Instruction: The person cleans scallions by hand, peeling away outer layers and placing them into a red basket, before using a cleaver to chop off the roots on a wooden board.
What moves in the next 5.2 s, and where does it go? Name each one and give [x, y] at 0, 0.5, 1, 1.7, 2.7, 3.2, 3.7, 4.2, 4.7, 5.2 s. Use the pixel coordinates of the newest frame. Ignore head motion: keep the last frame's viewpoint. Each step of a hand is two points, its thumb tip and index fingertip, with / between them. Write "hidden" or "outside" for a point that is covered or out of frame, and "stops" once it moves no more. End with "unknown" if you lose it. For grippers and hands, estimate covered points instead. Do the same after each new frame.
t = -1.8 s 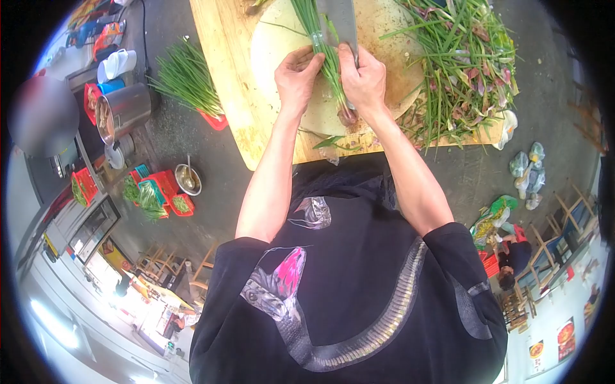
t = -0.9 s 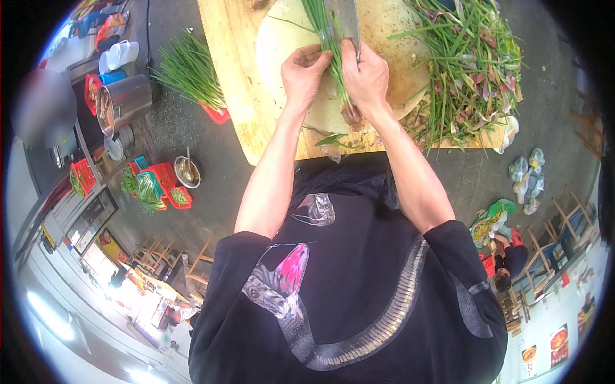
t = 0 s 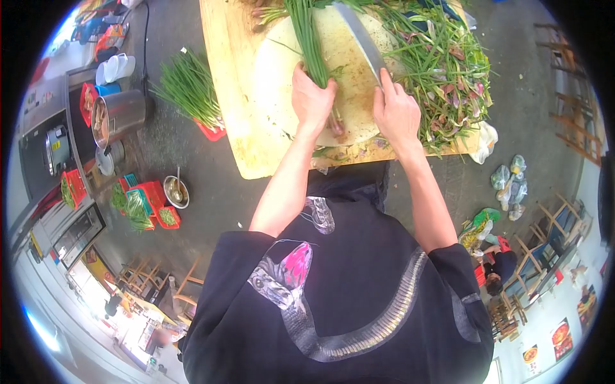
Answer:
steel cleaver: [363, 43] [355, 50] [356, 56] stops
bunch of scallions: [313, 56] [272, 73] [258, 85] [254, 92] [278, 95] [279, 91] [282, 82] [273, 87] [259, 92] [267, 83]
scallion with purple bulb: hidden hidden hidden hidden hidden hidden hidden hidden [329, 63] [378, 50]
left hand: [334, 79]/[302, 63] [290, 92]/[292, 76] [277, 96]/[280, 85] [266, 106]/[277, 92] [296, 103]/[296, 101] [336, 113]/[337, 111] [318, 111]/[316, 110] [315, 113]/[317, 107] [309, 115]/[309, 106] [310, 105]/[307, 98]
right hand: [377, 90]/[384, 71] [363, 91]/[368, 71] [303, 116]/[295, 98] [296, 75]/[293, 68] [376, 111]/[378, 99] [348, 112]/[351, 100] [339, 110]/[343, 102] [349, 95]/[355, 82] [337, 113]/[336, 109] [368, 95]/[363, 84]

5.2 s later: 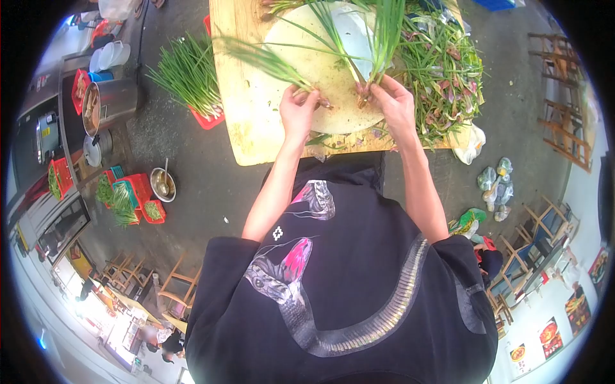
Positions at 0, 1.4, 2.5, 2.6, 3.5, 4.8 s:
steel cleaver: [358, 43] [358, 43] [358, 43] [358, 43] [375, 50] [332, 103]
bunch of scallions: [274, 67] [285, 60] [282, 62] [280, 65] [274, 89] [290, 113]
scallion with purple bulb: [384, 43] [349, 42] stops
left hand: [315, 91]/[311, 85] [326, 95]/[326, 92] [307, 92]/[306, 91] [303, 92]/[303, 90] [326, 112]/[326, 105] [322, 106]/[312, 105]
right hand: [372, 84]/[367, 73] [333, 103]/[330, 93] [317, 106]/[317, 100] [320, 107]/[318, 102] [386, 90]/[400, 80] [352, 139]/[352, 130]

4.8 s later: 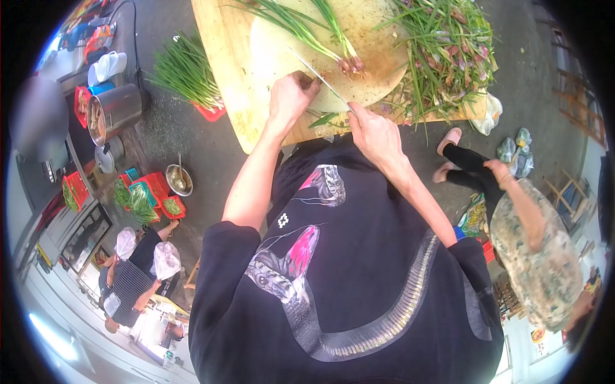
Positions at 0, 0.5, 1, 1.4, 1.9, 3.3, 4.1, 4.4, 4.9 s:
steel cleaver: [323, 81] [317, 79] [323, 79] [309, 76] [365, 75] [359, 90] [340, 107] stops
bunch of scallions: [283, 96] [283, 99] [283, 99] [280, 100] [250, 86] [258, 78] stops
scallion with purple bulb: [296, 29] [296, 29] [296, 29] [296, 29] [296, 29] [268, 104] [285, 151] [287, 155] [290, 157]
left hand: [317, 84]/[306, 84] [317, 82]/[308, 83] [316, 84]/[307, 83] [309, 86]/[304, 82] [310, 81]/[311, 74] [320, 89]/[325, 84] [322, 95]/[311, 107] [322, 96]/[313, 108] [325, 96]/[317, 109]
right hand: [353, 117]/[353, 107] [352, 119]/[351, 109] [353, 118]/[354, 116] [342, 116]/[346, 113] [381, 127]/[380, 120] [378, 139]/[377, 132] [370, 153]/[370, 140] [371, 154]/[371, 142] [375, 153]/[376, 143]

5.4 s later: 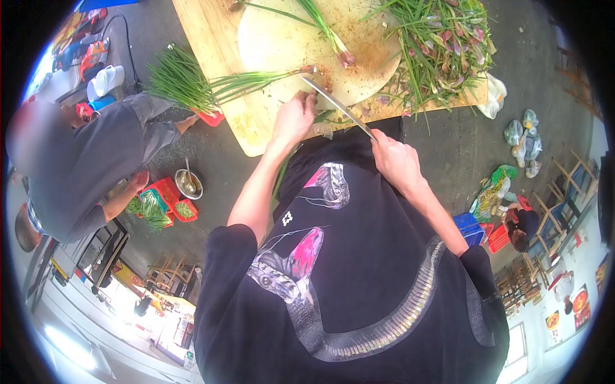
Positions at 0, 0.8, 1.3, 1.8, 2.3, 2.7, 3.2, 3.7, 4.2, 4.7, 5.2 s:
steel cleaver: [338, 107] [348, 90] [362, 87] [376, 88] [405, 90] [408, 94] [398, 95] [382, 74] [402, 78] [357, 82] [352, 81]
scallion with purple bulb: [311, 12] [311, 12] [311, 12] [311, 12] outside outside outside [235, 164] [306, 168] [308, 157] [313, 146]
scallion with purple bulb: [286, 156] [213, 62] [225, 35] [234, 31] hidden hidden hidden hidden hidden hidden hidden
left hand: [313, 96]/[311, 101] [255, 37]/[261, 28] [280, 41]/[282, 22] [298, 31]/[298, 14] [330, 40]/[348, 35] [342, 36]/[349, 27] outside [283, 85]/[281, 76] [340, 85]/[334, 80] [333, 90]/[335, 76] [340, 80]/[336, 74]
right hand: [375, 143]/[378, 137] [379, 134]/[380, 126] [390, 137]/[390, 126] [402, 143]/[402, 131] [420, 150]/[421, 138] [420, 153]/[421, 142] [414, 155]/[413, 145] [408, 119]/[405, 117] [438, 121]/[436, 116] [405, 113]/[403, 104] [400, 116]/[396, 103]

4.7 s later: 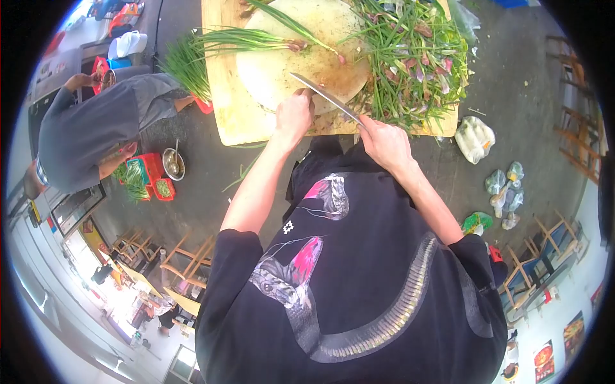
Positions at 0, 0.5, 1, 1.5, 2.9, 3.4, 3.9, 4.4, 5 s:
steel cleaver: [327, 97] [324, 96] [319, 97] [319, 97] [370, 99] [372, 100] [374, 102] [355, 91] [334, 94]
scallion with purple bulb: [292, 25] [292, 25] [292, 25] [292, 25] [292, 25] [267, 15] [264, 14] [250, 112] [255, 114]
scallion with purple bulb: [267, 144] [269, 141] [277, 128] [277, 128] [236, 49] hidden hidden hidden hidden
left hand: [308, 101]/[313, 90] [316, 94]/[314, 89] [311, 93]/[310, 88] [309, 94]/[308, 89] [277, 55]/[288, 49] [296, 46]/[304, 36] [309, 34]/[317, 28] [309, 89]/[319, 82] [309, 92]/[317, 84]
right hand: [363, 129]/[364, 121] [359, 131]/[359, 121] [356, 131]/[357, 124] [354, 131]/[356, 125] [388, 144]/[390, 137] [390, 146]/[393, 137] [389, 148]/[391, 139] [374, 135]/[377, 129] [359, 135]/[362, 129]

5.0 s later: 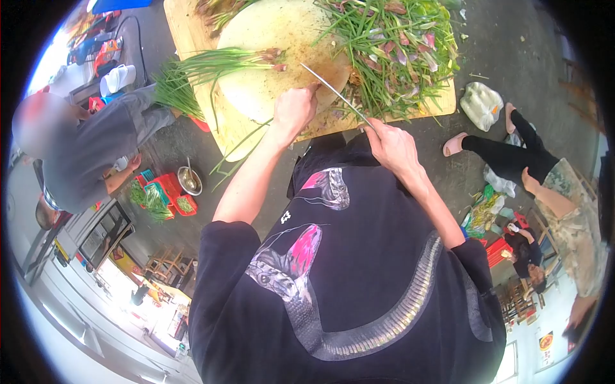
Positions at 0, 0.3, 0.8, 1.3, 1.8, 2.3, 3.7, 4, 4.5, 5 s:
steel cleaver: [336, 93] [334, 95] [330, 96] [332, 96] [338, 85] [366, 75] [357, 64] [361, 63] [368, 66] [365, 62]
bunch of scallions: [229, 61] [229, 61] [229, 61] [229, 61] [229, 61] [229, 61] [228, 50] [222, 47] stops
scallion with purple bulb: [264, 130] [270, 130] [273, 128] [275, 126] [261, 127] [237, 49] hidden hidden hidden hidden
right hand: [369, 129]/[371, 122] [367, 131]/[369, 125] [366, 132]/[368, 124] [369, 131]/[371, 127] [370, 120]/[374, 120] [386, 118]/[388, 113] [377, 107]/[381, 101] [376, 108]/[382, 104] [379, 111]/[383, 110] [381, 108]/[385, 109]

